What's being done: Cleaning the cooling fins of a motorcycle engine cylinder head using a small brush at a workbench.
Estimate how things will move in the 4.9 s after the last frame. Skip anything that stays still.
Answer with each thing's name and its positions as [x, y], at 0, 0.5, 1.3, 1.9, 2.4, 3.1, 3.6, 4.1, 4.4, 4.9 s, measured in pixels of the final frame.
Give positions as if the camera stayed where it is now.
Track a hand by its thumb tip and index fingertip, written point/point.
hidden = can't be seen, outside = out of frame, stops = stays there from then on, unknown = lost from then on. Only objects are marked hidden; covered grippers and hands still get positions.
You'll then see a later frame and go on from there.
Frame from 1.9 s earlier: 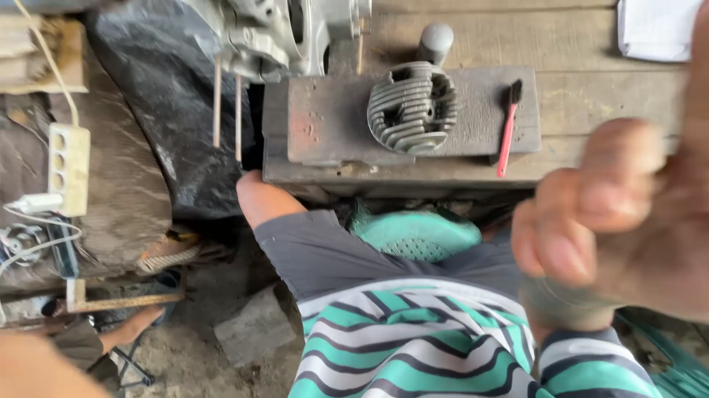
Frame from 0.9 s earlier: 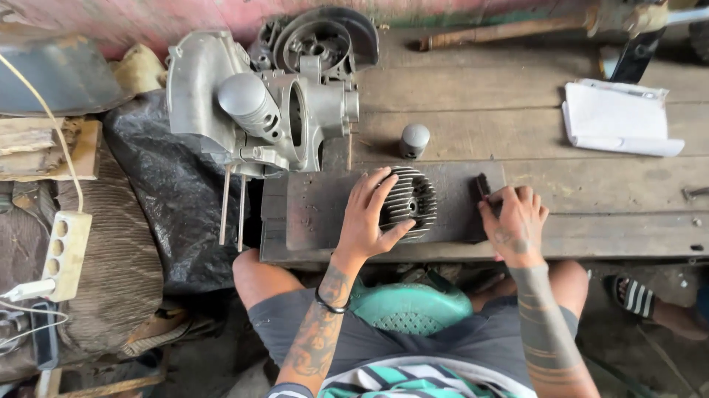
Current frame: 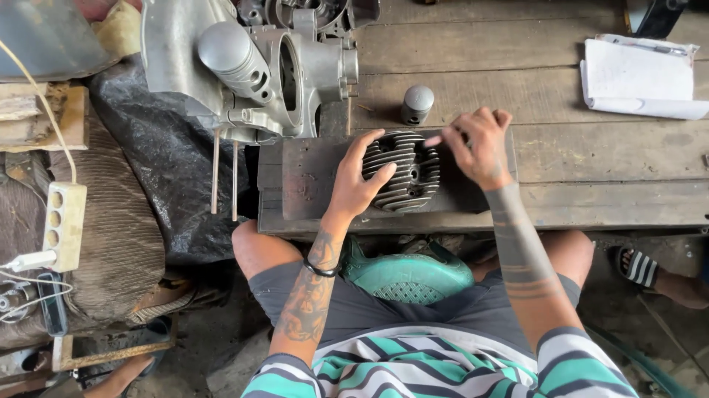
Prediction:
right hand: [446, 127]/[454, 133] [445, 121]/[455, 132] [447, 124]/[455, 135] [444, 125]/[454, 138] [441, 125]/[454, 137] [444, 134]/[455, 133] [440, 138]/[451, 137] [434, 138]/[446, 139] [433, 140]/[446, 140] [439, 135]/[453, 137]

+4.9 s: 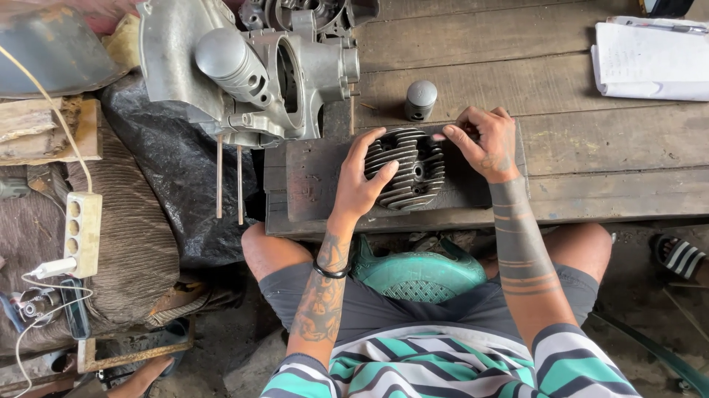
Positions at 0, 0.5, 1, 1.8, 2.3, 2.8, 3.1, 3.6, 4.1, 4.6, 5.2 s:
small red-handled brush: [471, 133] [464, 127] [465, 130] [468, 127] [467, 128] [466, 128] [465, 129] [467, 127] [463, 128] [444, 120] [468, 127]
right hand: [444, 128]/[458, 130] [432, 130]/[453, 127] [431, 129]/[455, 127] [437, 129]/[458, 127] [436, 131]/[456, 129] [434, 130]/[453, 129] [433, 130]/[451, 129] [433, 129]/[451, 130] [430, 125]/[446, 132] [406, 127]/[429, 127] [441, 133]/[449, 129]

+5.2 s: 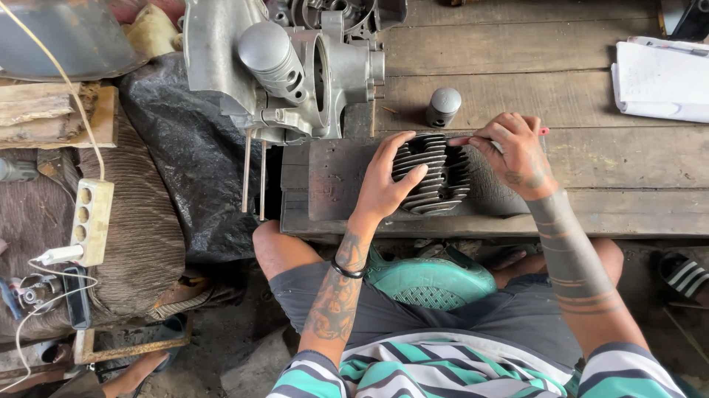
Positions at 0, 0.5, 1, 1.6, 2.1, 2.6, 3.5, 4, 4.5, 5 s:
small red-handled brush: [496, 137] [497, 139] [476, 129] [494, 137] [498, 141] [462, 136] [495, 140] [512, 147] [497, 143] [505, 148]
right hand: [468, 142]/[476, 138] [469, 141]/[474, 138] [445, 136]/[453, 134] [467, 140]/[474, 137] [473, 140]/[478, 140] [435, 140]/[443, 135] [466, 139]/[472, 140] [488, 142]/[493, 144] [475, 139]/[478, 146] [479, 144]/[485, 156]

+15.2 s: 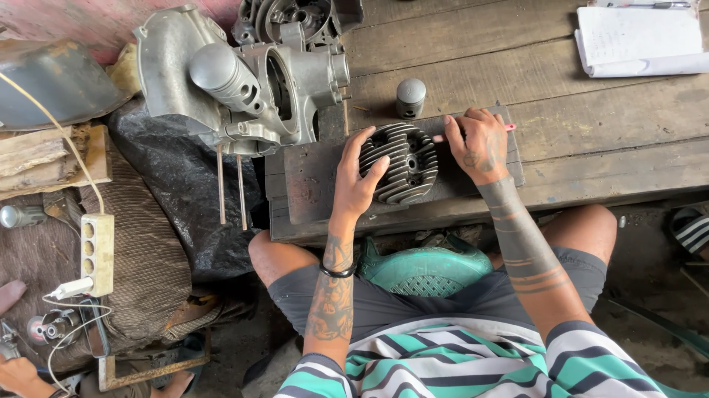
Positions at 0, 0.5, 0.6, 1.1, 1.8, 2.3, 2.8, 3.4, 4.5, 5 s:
small red-handled brush: [473, 134] [471, 132] [470, 132] [474, 131] [474, 133] [470, 135] [472, 134] [472, 135] [474, 133] [495, 124]
right hand: [445, 119]/[461, 140] [447, 118]/[458, 135] [449, 116]/[458, 135] [448, 116]/[463, 133] [448, 115]/[462, 134] [443, 119]/[458, 138] [444, 120]/[459, 137] [441, 120]/[454, 124] [442, 121]/[456, 120] [515, 102]/[490, 133]

